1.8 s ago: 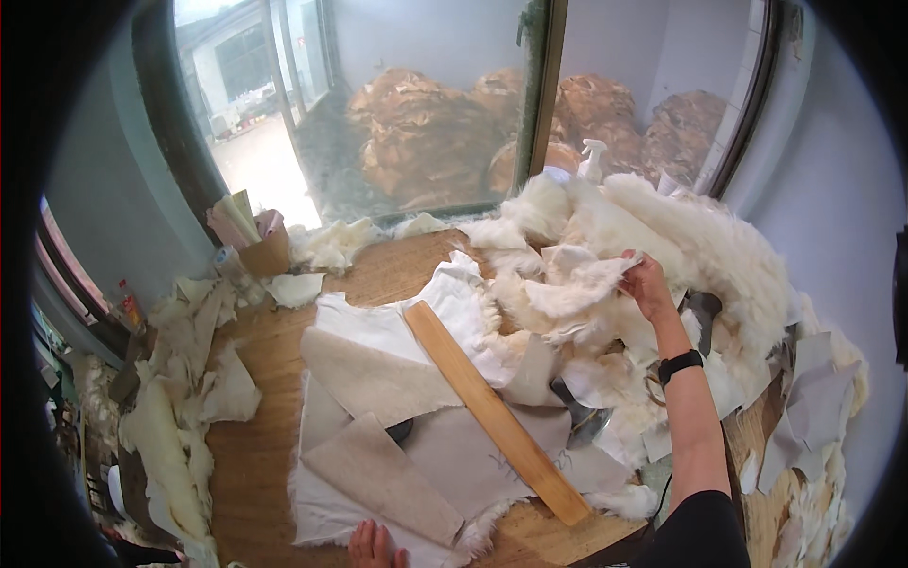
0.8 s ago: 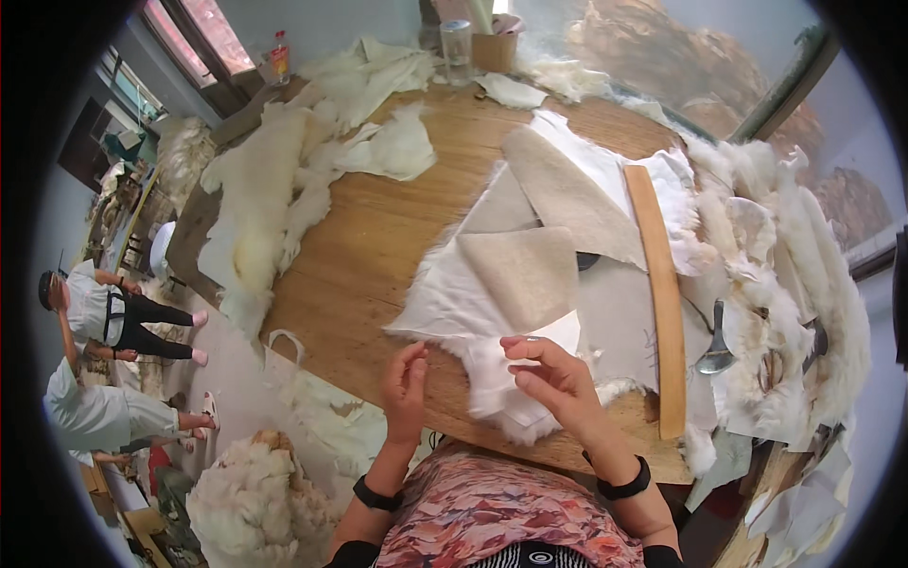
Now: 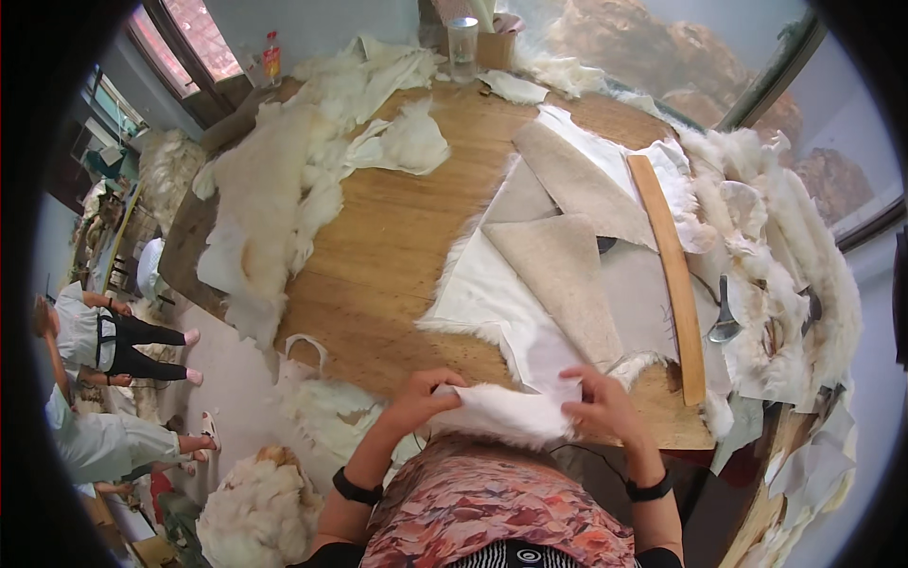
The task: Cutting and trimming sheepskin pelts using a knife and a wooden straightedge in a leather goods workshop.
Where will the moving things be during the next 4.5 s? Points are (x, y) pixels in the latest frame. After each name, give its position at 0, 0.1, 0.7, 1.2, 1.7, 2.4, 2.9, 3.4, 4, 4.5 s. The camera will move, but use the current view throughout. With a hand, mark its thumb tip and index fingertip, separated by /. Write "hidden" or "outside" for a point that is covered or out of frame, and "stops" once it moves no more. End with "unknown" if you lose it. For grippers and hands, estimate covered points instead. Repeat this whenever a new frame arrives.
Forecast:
small white sheepskin piece: (504, 412) (484, 403) (482, 360) (479, 370) (461, 350) (433, 343) (438, 343) (431, 342) stops
fan-bladed leather knife: (725, 319) (725, 319) (725, 319) (725, 319) (725, 319) (725, 319) (732, 308) (586, 350) (530, 328) (529, 340)
left hand: (459, 393)/(460, 384) (441, 377)/(443, 371) (450, 321)/(451, 304) (459, 343)/(457, 337) (441, 347)/(441, 326) (486, 392)/(487, 349) (492, 378)/(491, 347) (487, 347)/(487, 328) (488, 339)/(486, 328) (492, 335)/(486, 331)
right hand: (568, 403)/(565, 389) (551, 410)/(548, 406) (534, 408)/(529, 425) (534, 399)/(534, 417) (515, 335)/(526, 346) (703, 311)/(701, 308) (729, 308)/(740, 308) (589, 322)/(576, 337) (520, 330)/(513, 319) (518, 345)/(512, 332)

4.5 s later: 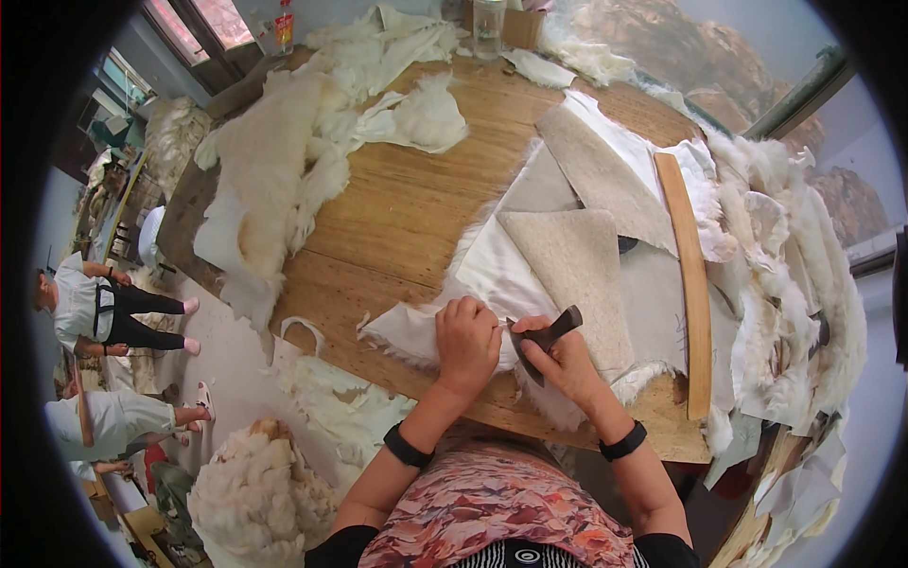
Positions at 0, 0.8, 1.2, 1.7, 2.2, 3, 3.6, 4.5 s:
small white sheepskin piece: (428, 334) (430, 327) (439, 336) (470, 345) (431, 344) (431, 332) (423, 329) (412, 337)
fan-bladed leather knife: (541, 339) (545, 353) (612, 344) (653, 303) stops
tiny white fur offcut: hidden hidden hidden hidden (553, 429) (670, 494) hidden hidden
left hand: (500, 330)/(495, 325) (487, 320)/(484, 322) (416, 310)/(413, 309) (476, 343)/(474, 330) (481, 367)/(492, 346) (471, 349)/(481, 330) (464, 347)/(471, 330) (458, 357)/(465, 335)
right hand: (528, 344)/(523, 329) (527, 362)/(522, 348) (601, 338)/(589, 330) (641, 296)/(658, 285) (565, 422)/(569, 416) (683, 495)/(679, 492) (805, 351)/(800, 349) (800, 299)/(799, 297)

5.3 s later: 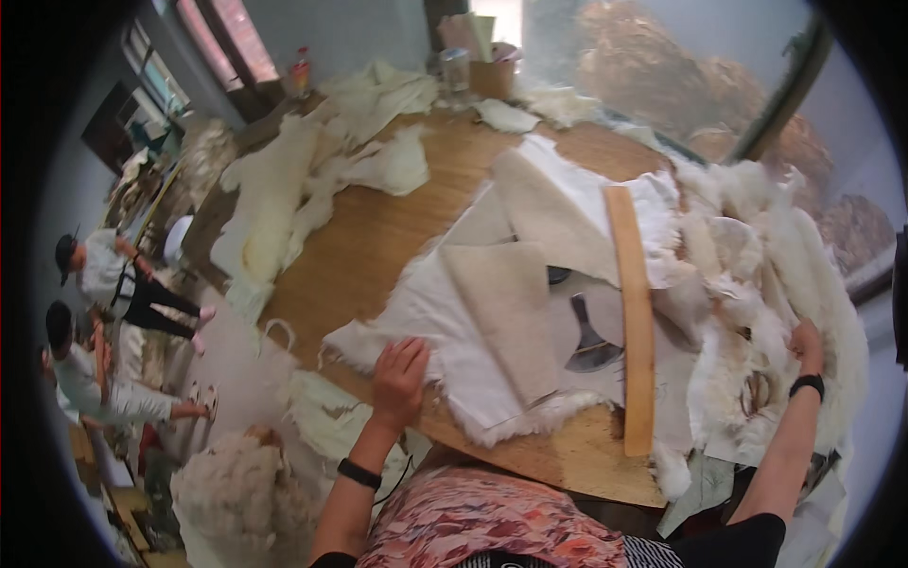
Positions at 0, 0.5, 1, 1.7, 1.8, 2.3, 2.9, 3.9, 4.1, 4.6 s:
sewing needle with thread: hidden (570, 367) (463, 378) (526, 342) (523, 322) (435, 350) (439, 348) (437, 345) stops
left hand: (417, 374)/(423, 351) (413, 372)/(421, 351) (451, 377)/(468, 362) (393, 358)/(393, 353) (396, 354)/(397, 345) (419, 358)/(416, 348) (359, 326)/(354, 319) (416, 344)/(417, 341) stops
right hand: (787, 341)/(793, 333) (586, 361)/(580, 360) (469, 378)/(466, 377) (533, 342)/(532, 334) (516, 339)/(514, 333) (438, 355)/(444, 352) (443, 354)/(451, 353) (442, 351)/(446, 345) (443, 347)/(448, 343) (446, 344)/(449, 339)

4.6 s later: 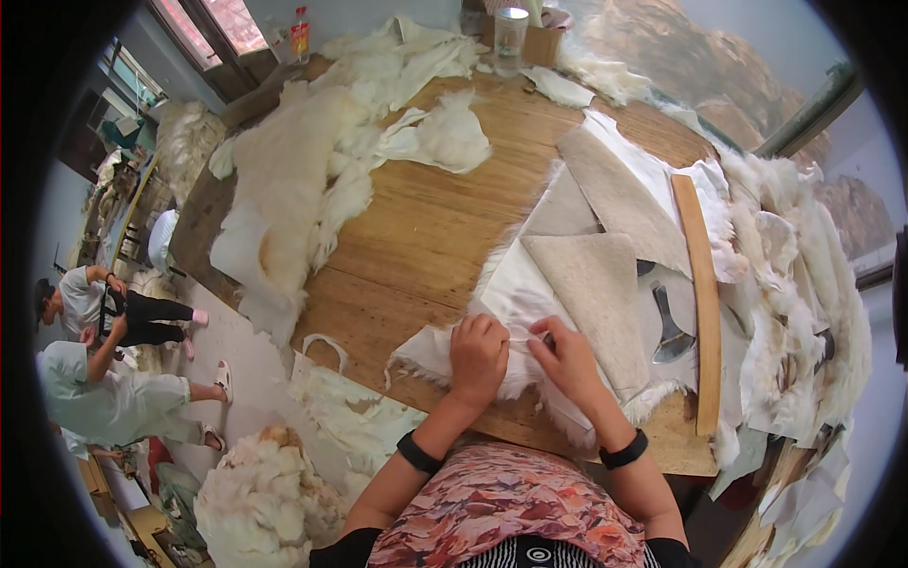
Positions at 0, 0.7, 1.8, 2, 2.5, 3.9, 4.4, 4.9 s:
sewing needle with thread: (528, 337) (522, 328) (505, 323) (501, 322) (507, 335) (523, 328) (513, 341) (506, 328)
right hand: (539, 342)/(540, 335) (531, 328)/(530, 326) (515, 342)/(504, 311) (518, 343)/(507, 321) (525, 353)/(517, 340) (533, 330)/(533, 327) (520, 348)/(526, 331) (513, 344)/(503, 311)

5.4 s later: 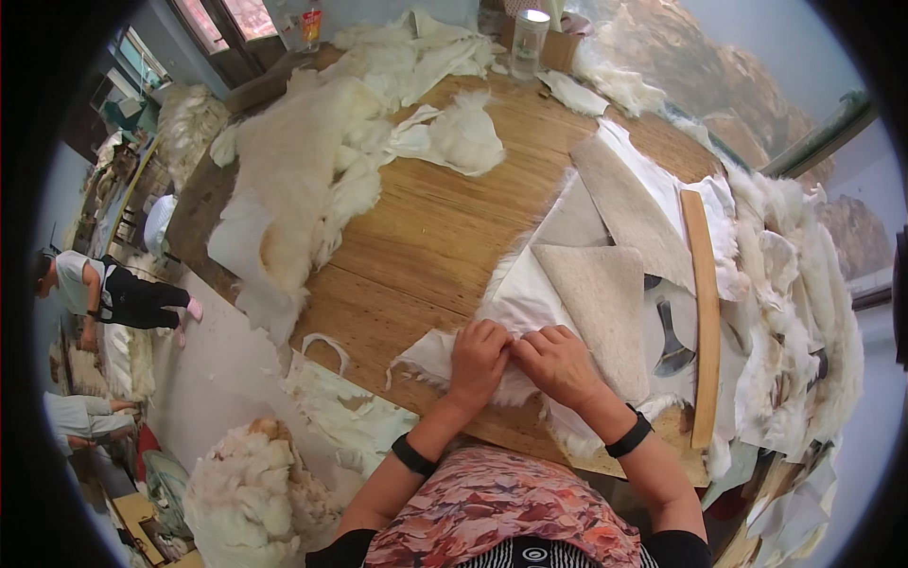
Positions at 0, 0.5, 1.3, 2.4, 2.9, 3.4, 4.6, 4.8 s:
small white sheepskin piece: (454, 364) (456, 364) (454, 367) (470, 329) (465, 333) (466, 335) (472, 355) (462, 365)
sewing needle with thread: (511, 342) (526, 337) (526, 341) hidden hidden hidden hidden (549, 355)
left hand: (511, 347)/(507, 344) (511, 349)/(510, 344) (511, 351)/(510, 349) (532, 327)/(529, 320) (531, 325)/(522, 323) (535, 328)/(523, 321) (515, 334)/(512, 333) (509, 345)/(510, 338)
right hand: (525, 360)/(520, 347) (536, 336)/(538, 334) (535, 342)/(535, 340) (526, 333)/(515, 296) (523, 343)/(522, 331) (528, 340)/(526, 333) (596, 297)/(596, 296) (566, 350)/(562, 346)

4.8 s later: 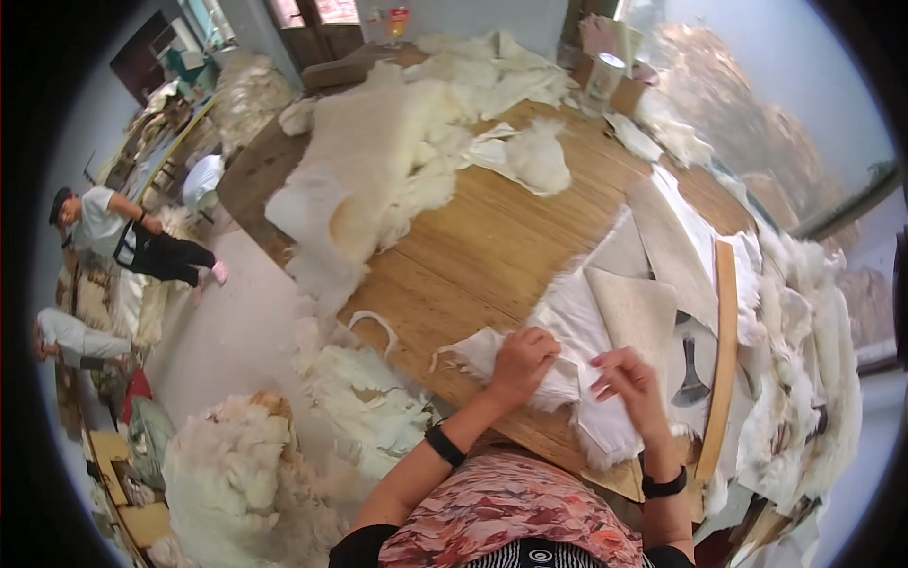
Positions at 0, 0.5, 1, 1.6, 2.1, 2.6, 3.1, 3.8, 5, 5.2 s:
small white sheepskin piece: (508, 369) (506, 369) (508, 369) (502, 376) (527, 376) (502, 350) (524, 371) stops
sewing needle with thread: (592, 372) (566, 380) (566, 378) (565, 379) hidden hidden hidden (577, 496) (697, 560) (705, 558)
left hand: (552, 360)/(555, 353) (560, 368)/(558, 364) (553, 353)/(548, 352) (536, 364)/(536, 357) (517, 363)/(525, 339) (553, 367)/(554, 352) (585, 489)/(585, 483) (559, 495)/(562, 492) (565, 502)/(567, 503) (587, 514)/(590, 513)
right hand: (608, 370)/(604, 366) (572, 400)/(575, 397) (569, 395)/(572, 393) (569, 393)/(569, 389) (581, 417)/(583, 407) (584, 435)/(586, 438) (574, 478)/(570, 472) (581, 508)/(579, 492) (684, 567)/(681, 560) (696, 564)/(688, 559)

